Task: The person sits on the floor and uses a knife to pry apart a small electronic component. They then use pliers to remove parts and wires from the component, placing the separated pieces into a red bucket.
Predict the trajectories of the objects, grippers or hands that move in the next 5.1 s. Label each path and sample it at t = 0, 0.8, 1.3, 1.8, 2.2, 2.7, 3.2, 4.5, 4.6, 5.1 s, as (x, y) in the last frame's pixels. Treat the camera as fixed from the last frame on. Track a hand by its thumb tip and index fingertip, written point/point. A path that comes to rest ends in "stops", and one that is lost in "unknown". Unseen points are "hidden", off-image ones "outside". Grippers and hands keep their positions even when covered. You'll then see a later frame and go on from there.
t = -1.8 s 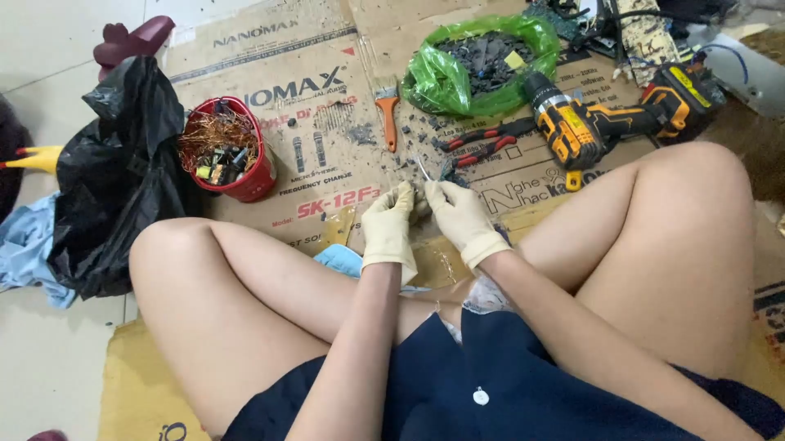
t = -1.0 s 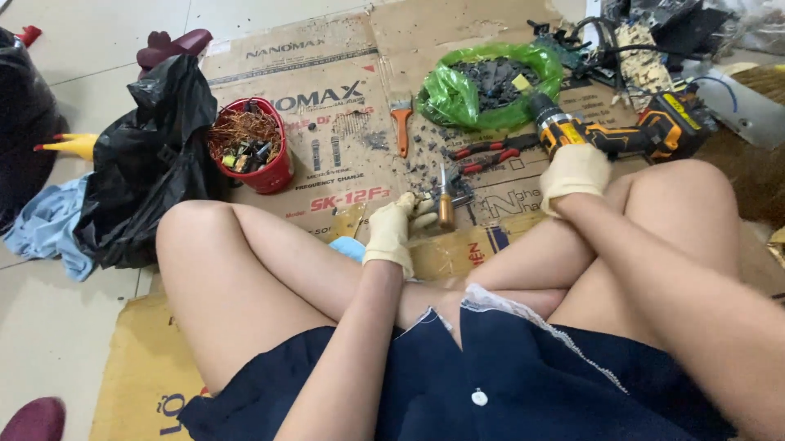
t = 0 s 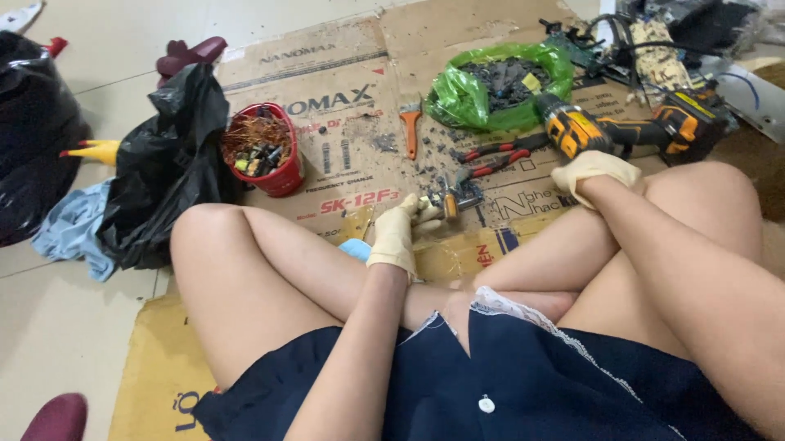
knife with yellow handle: hidden (406, 179) (424, 148) (441, 164) (416, 161) (419, 165) (416, 159) (424, 164) stops
small dark electronic component: (421, 203) (384, 181) (401, 148) (424, 170) (431, 173) (434, 177) (431, 172) (439, 175) (437, 173) (432, 178)
orange and black cordless drill: (617, 131) (584, 137) stops
left hand: (413, 192)/(419, 203) (375, 163)/(399, 157) (393, 144)/(402, 145) (417, 171)/(421, 169) (427, 179)/(426, 182) (431, 182)/(427, 181) (426, 175)/(425, 175) (438, 183)/(436, 176) (436, 186)/(433, 176) (431, 188)/(426, 178)
right hand: (549, 176)/(590, 171) (438, 202)/(430, 214) (436, 185)/(434, 185) (447, 162)/(441, 153) (436, 178)/(432, 153) (433, 184)/(434, 165) (434, 181)/(432, 158) (439, 178)/(443, 151) (436, 187)/(443, 170) (428, 186)/(436, 176)

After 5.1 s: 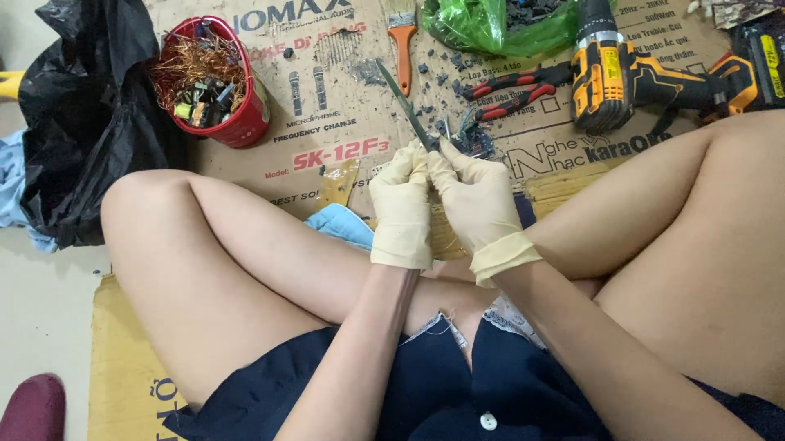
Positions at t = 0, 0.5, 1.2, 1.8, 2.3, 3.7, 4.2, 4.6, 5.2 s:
knife with yellow handle: (421, 131) (418, 138) (503, 50) (415, 157) (413, 156) (429, 143) (508, 65) (439, 156) (408, 135)
small dark electronic component: (433, 145) (429, 143) (424, 140) (420, 153) (424, 157) hidden (414, 143) (423, 146) (424, 144)
left hand: (432, 155)/(425, 140) (433, 163)/(427, 150) (411, 149)/(426, 133) (394, 142)/(411, 158) (405, 150)/(415, 151) (429, 160)/(427, 148) (410, 143)/(418, 121) (407, 133)/(407, 123) (412, 149)/(404, 140)
right hand: (429, 163)/(439, 143) (439, 165)/(429, 131) (513, 59)/(502, 62) (443, 166)/(424, 142) (446, 170)/(430, 151) (445, 168)/(441, 135) (521, 68)/(559, 52) (449, 141)/(433, 118) (436, 159)/(428, 134)

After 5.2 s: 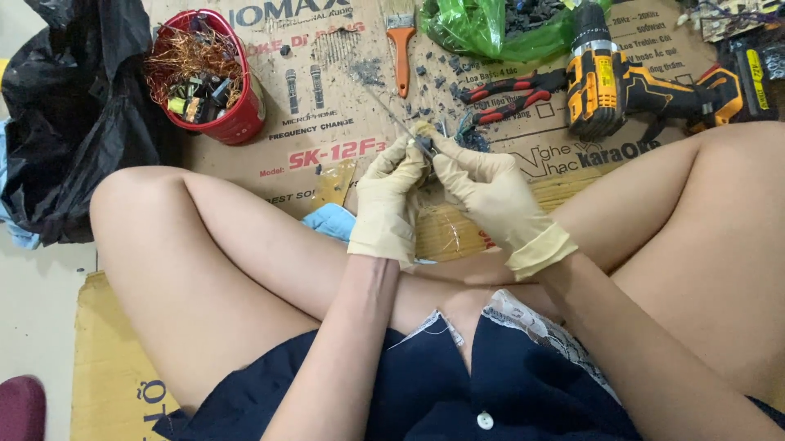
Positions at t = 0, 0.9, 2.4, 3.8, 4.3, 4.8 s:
knife with yellow handle: (411, 135) (408, 122) (400, 136) (424, 125) (439, 116) (520, 102)
left hand: (411, 150)/(403, 141) (414, 159)/(400, 143) (402, 145)/(414, 147) (434, 148)/(434, 146) (437, 151)/(432, 137) (428, 152)/(432, 121)
right hand: (438, 159)/(431, 134) (418, 144)/(425, 126) (410, 157)/(405, 129) (433, 137)/(436, 134) (451, 122)/(449, 135) (531, 71)/(515, 101)

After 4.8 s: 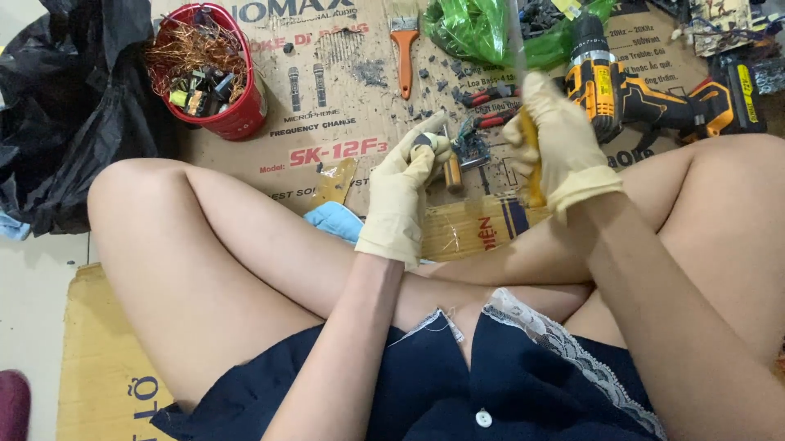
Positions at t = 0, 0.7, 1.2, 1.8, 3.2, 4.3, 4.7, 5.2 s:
knife with yellow handle: (524, 104) (513, 128) (457, 127) (432, 128) hidden (413, 138) (410, 146) (406, 142)
small dark electronic component: (422, 143) (417, 139) (447, 143) (444, 143) (421, 149) (427, 145) (425, 152) (422, 149)
left hand: (431, 151)/(435, 120) (403, 131)/(432, 104) (451, 146)/(449, 131) (431, 138)/(443, 154) (400, 138)/(422, 168) (426, 149)/(427, 141) (424, 158)/(422, 148) (418, 155)/(414, 141)
right hand: (536, 73)/(519, 102) (514, 116)/(496, 113) (477, 145)/(464, 125) (465, 148)/(446, 119) (436, 155)/(422, 143) (429, 157)/(422, 124) (422, 165)/(416, 131) (417, 165)/(407, 131)

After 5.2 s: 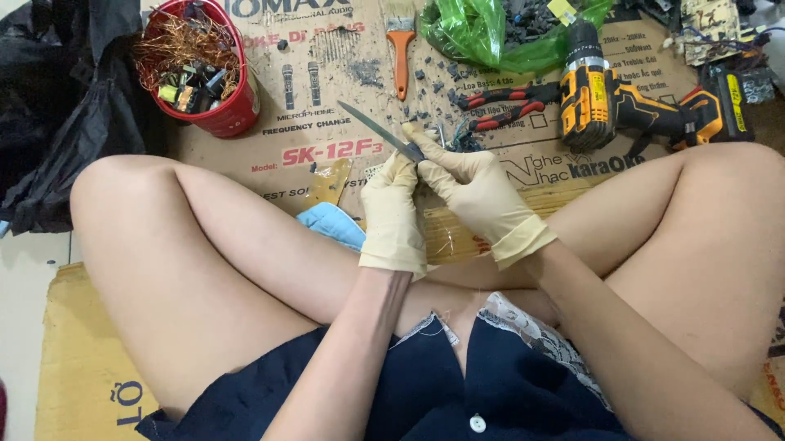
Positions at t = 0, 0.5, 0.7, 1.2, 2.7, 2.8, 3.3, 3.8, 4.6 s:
knife with yellow handle: (400, 145) (399, 150) (399, 147) (400, 140) (404, 153) (403, 153) (396, 154) (392, 146) (430, 98)
left hand: (410, 158)/(406, 144) (412, 165)/(407, 150) (415, 165)/(408, 150) (416, 163)/(413, 155) (425, 165)/(423, 150) (422, 165)/(422, 153) (421, 172)/(420, 154) (415, 170)/(413, 160) (412, 136)/(415, 112)
right hand: (411, 168)/(400, 134) (410, 167)/(404, 136) (408, 175)/(411, 149) (419, 160)/(411, 129) (427, 176)/(421, 141) (428, 179)/(420, 142) (412, 179)/(412, 149) (410, 174)/(410, 138) (431, 137)/(425, 122)

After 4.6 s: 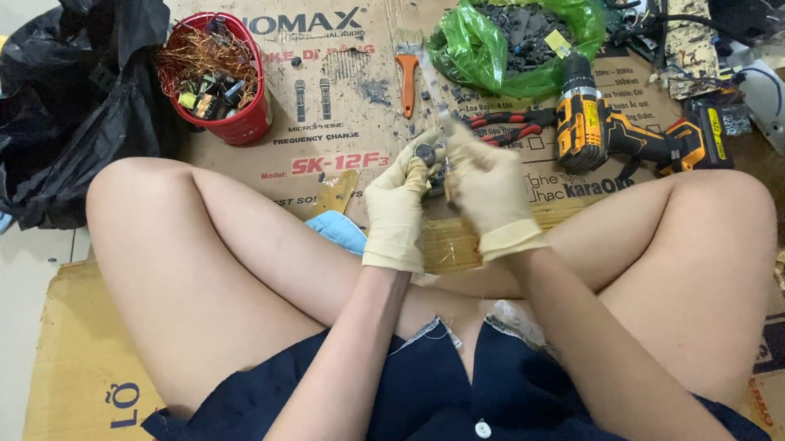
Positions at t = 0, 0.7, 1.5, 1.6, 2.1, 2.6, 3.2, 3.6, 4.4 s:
knife with yellow handle: (442, 113) (422, 158) (508, 138) (514, 177) (498, 190) (479, 165) (439, 161) (475, 164) (531, 172)
left hand: (422, 148)/(425, 126) (430, 170)/(420, 156) (228, 85)/(187, 57) (251, 102)/(188, 47) (467, 155)/(366, 91) (424, 101)/(348, 83) (435, 102)/(371, 84) (407, 113)/(411, 126) (395, 180)/(383, 177)
right hand: (441, 149)/(435, 135) (438, 182)/(437, 145) (516, 145)/(508, 143) (523, 147)/(508, 151) (485, 177)/(488, 183) (446, 165)/(451, 181) (424, 205)/(424, 201) (450, 172)/(449, 185) (471, 161)/(482, 164)

